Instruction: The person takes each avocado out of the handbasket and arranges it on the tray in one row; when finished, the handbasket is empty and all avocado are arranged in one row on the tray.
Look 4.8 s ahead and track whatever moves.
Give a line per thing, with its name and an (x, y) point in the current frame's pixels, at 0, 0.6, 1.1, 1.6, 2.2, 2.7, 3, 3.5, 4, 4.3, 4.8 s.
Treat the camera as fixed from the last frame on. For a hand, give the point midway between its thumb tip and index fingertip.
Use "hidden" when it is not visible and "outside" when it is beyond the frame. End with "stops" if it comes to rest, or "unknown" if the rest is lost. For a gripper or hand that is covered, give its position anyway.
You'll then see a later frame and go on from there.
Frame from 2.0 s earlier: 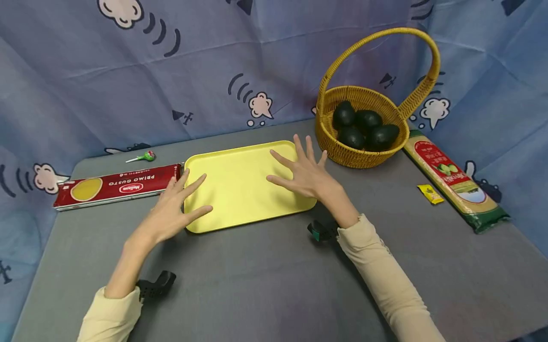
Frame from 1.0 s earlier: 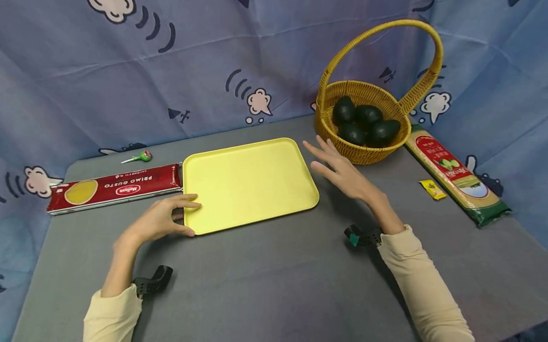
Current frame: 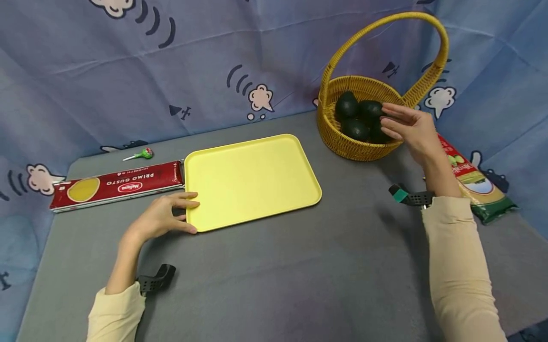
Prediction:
dark green avocado: (355, 130) (355, 130) (355, 130) (348, 127) (352, 124) (353, 118) (354, 114) (340, 122) (298, 141) (278, 148) (260, 149)
right hand: (390, 115) (372, 123) (359, 128) (350, 125) (357, 120) (363, 112) (367, 108) (352, 120) (311, 141) (289, 148) (272, 146)

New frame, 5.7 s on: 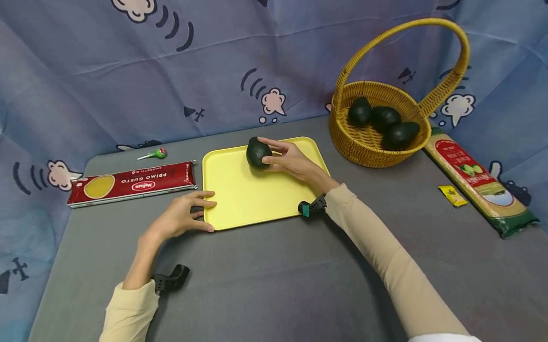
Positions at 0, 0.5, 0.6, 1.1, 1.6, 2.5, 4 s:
dark green avocado: (259, 154) (241, 154) (238, 154) (226, 156) (229, 157) (213, 160) (210, 157)
right hand: (270, 150) (251, 149) (248, 149) (234, 153) (240, 155) (223, 157) (231, 152)

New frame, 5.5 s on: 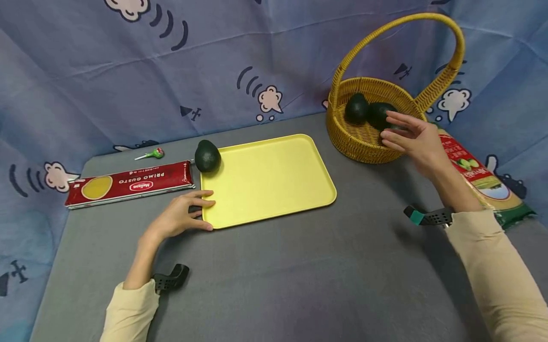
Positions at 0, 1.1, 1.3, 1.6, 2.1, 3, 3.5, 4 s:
dark green avocado: hidden (395, 132) (392, 133) (387, 132) (384, 131) (380, 130) (383, 120) (382, 122)
right hand: (394, 124) (410, 118) (405, 119) (400, 121) (395, 121) (388, 119) (393, 114) (396, 120)

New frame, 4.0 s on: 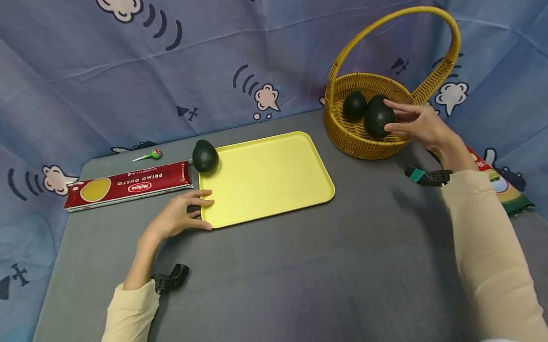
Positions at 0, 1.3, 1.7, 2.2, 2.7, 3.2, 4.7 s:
dark green avocado: (379, 118) (339, 126) (310, 135) (284, 144) (272, 147) (257, 145) (230, 149)
right hand: (393, 115) (354, 124) (325, 133) (297, 142) (284, 144) (268, 141) (242, 144)

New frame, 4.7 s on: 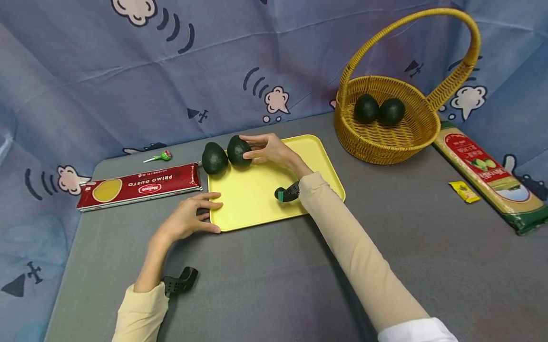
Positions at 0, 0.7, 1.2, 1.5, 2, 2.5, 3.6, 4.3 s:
right hand: (251, 146) (265, 145) (291, 142) (302, 144) (327, 149) (370, 137) (411, 94) (405, 99)

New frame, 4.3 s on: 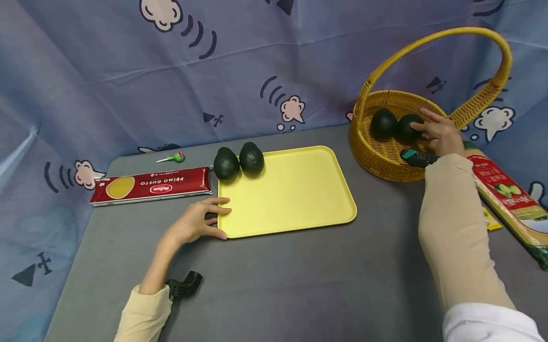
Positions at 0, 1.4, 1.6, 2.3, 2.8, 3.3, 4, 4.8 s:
dark green avocado: (410, 127) (415, 126) (414, 125) (405, 126) (383, 137) (357, 149) (320, 155) (305, 158)
right hand: (425, 116) (427, 117) (426, 117) (418, 121) (400, 133) (375, 150) (335, 154) (318, 155)

